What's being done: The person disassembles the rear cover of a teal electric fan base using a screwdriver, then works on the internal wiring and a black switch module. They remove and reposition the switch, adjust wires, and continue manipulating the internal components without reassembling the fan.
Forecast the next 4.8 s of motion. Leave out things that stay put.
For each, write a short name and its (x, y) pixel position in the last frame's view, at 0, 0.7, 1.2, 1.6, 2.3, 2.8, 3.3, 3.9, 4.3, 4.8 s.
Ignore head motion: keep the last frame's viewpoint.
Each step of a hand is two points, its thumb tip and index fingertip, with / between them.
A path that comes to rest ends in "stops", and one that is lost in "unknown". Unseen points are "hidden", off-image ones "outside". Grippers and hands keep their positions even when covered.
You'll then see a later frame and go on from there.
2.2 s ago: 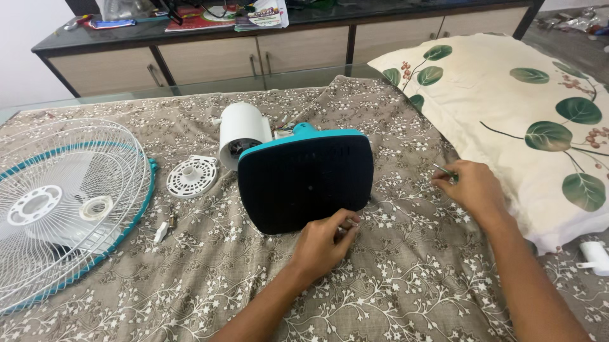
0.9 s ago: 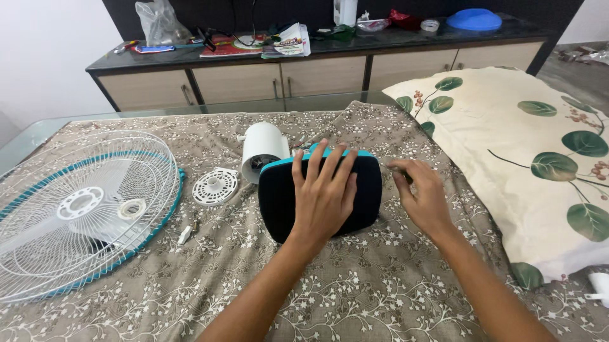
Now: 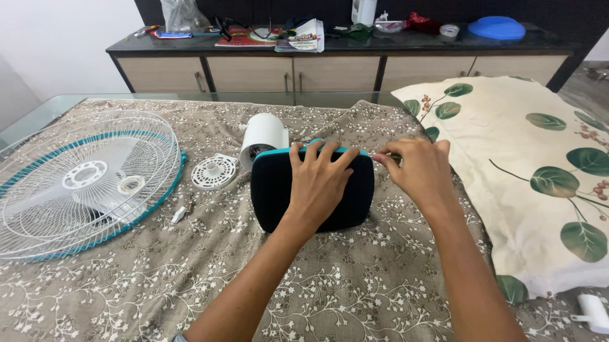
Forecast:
green-handled screwdriver: (383, 155) (389, 166) (387, 183) (386, 187) (384, 190) (386, 192) (382, 184) (585, 155) (509, 187) (440, 217)
black vented base cover: (312, 192) (313, 192) (314, 192) (314, 193) (306, 204) (305, 206) (310, 207) (463, 186) (488, 159) (422, 175)
teal fan base with white motor: (312, 150) (313, 149) (313, 149) (312, 148) (315, 154) (315, 154) (315, 154) (315, 154) (314, 190) (313, 188)
left hand: (350, 171)/(356, 150) (351, 171)/(356, 150) (350, 171)/(356, 149) (351, 173)/(355, 149) (350, 179)/(356, 148) (267, 197)/(243, 171) (251, 221)/(245, 205) (270, 193)/(261, 192) (245, 193)/(250, 192) (250, 193)/(258, 193)
right hand: (374, 158)/(381, 157) (379, 172)/(382, 167) (380, 192)/(381, 188) (379, 200)/(380, 195) (380, 218)/(377, 208) (371, 211)/(372, 204) (371, 204)/(385, 195) (532, 170)/(529, 158) (529, 174)/(523, 165) (437, 210)/(422, 189)

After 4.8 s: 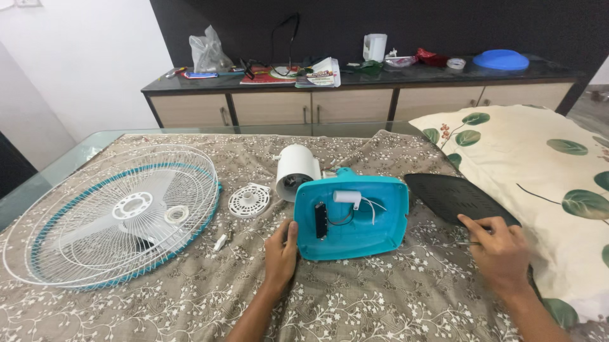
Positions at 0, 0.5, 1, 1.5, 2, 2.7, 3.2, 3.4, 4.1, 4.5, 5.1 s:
green-handled screwdriver: (481, 244) (459, 251) (466, 243) (472, 236) (465, 218) (353, 234) (334, 221) (334, 223) stops
black vented base cover: (459, 203) (450, 208) (434, 185) (424, 189) stops
left hand: (294, 223)/(300, 223) (294, 224)/(300, 227) (295, 225)/(298, 223) (296, 225)/(299, 224) (298, 226)/(299, 222) (321, 236)/(306, 220) (325, 223)/(301, 203) (332, 221)/(310, 198) (328, 224)/(313, 210) stops
right hand: (476, 237)/(460, 217) (465, 246)/(445, 225) (460, 230)/(457, 208) (467, 237)/(468, 220) (461, 231)/(456, 206) (354, 241)/(348, 237) (333, 226)/(329, 225) (335, 229)/(330, 228) (328, 231)/(328, 230) (329, 231)/(329, 230) (331, 226)/(329, 225)

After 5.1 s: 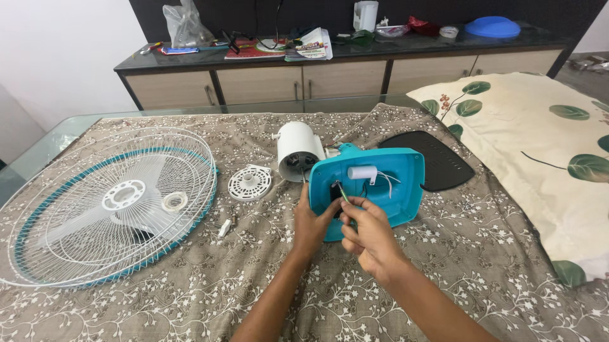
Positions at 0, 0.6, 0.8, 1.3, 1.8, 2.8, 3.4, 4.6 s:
green-handled screwdriver: (347, 202) (350, 195) (354, 195) (356, 199) (357, 203) (361, 198) (353, 195) (355, 195)
right hand: (347, 202)/(344, 202) (348, 197)/(350, 195) (351, 196)/(353, 194) (352, 210)/(351, 191) (361, 205)/(351, 194) (354, 196)/(357, 182) (351, 199)/(354, 191) (357, 203)/(359, 198)

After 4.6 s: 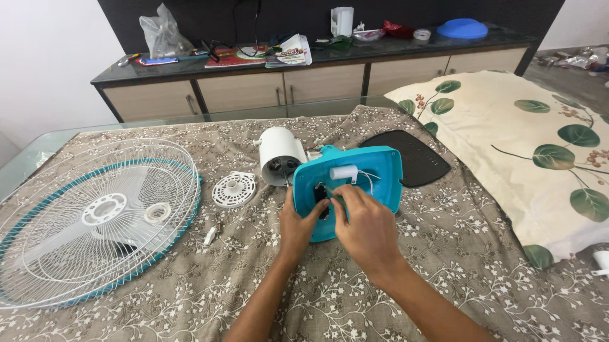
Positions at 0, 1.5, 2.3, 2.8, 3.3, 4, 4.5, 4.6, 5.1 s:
green-handled screwdriver: (333, 195) (331, 196) (332, 198) (330, 198) (332, 194) (331, 197) (351, 198) (351, 201) (338, 196)
right hand: (335, 202)/(337, 197) (326, 207)/(333, 193) (325, 204)/(335, 195) (330, 212)/(332, 206) (330, 201)/(338, 198) (336, 211)/(337, 208) (349, 207)/(349, 185) (347, 205)/(348, 187) (323, 199)/(328, 196)

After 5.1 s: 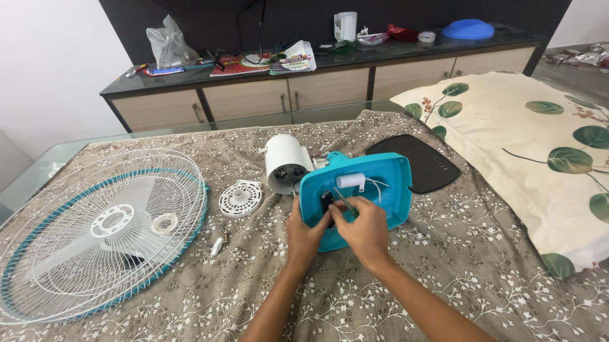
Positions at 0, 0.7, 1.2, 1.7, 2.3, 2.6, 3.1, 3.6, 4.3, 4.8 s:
green-handled screwdriver: (347, 204) (486, 208) (492, 218) (513, 207) (354, 243) (345, 246) (344, 248) (351, 251) (354, 252) (360, 250)
right hand: (332, 208)/(337, 204) (473, 206)/(476, 196) (476, 227)/(480, 225) (494, 206)/(500, 204) (353, 252)/(348, 249) (348, 250)/(340, 259) (349, 253)/(339, 262) (353, 244)/(337, 256) (354, 243)/(336, 252) (358, 241)/(339, 249)

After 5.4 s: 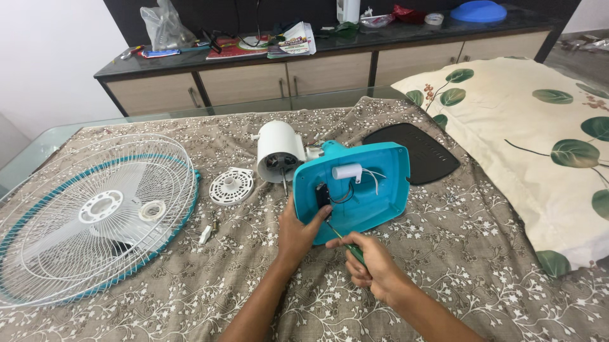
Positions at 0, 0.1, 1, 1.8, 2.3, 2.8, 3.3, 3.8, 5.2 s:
green-handled screwdriver: (346, 244) (346, 243) (347, 243) (337, 236) stops
right hand: (348, 236)/(329, 248) (349, 235)/(330, 247) (348, 235)/(329, 244) (339, 239)/(330, 241) (340, 241)/(341, 244) (338, 232)/(342, 228) (338, 243)/(339, 235) (337, 242)/(342, 232) (337, 248)/(343, 246)

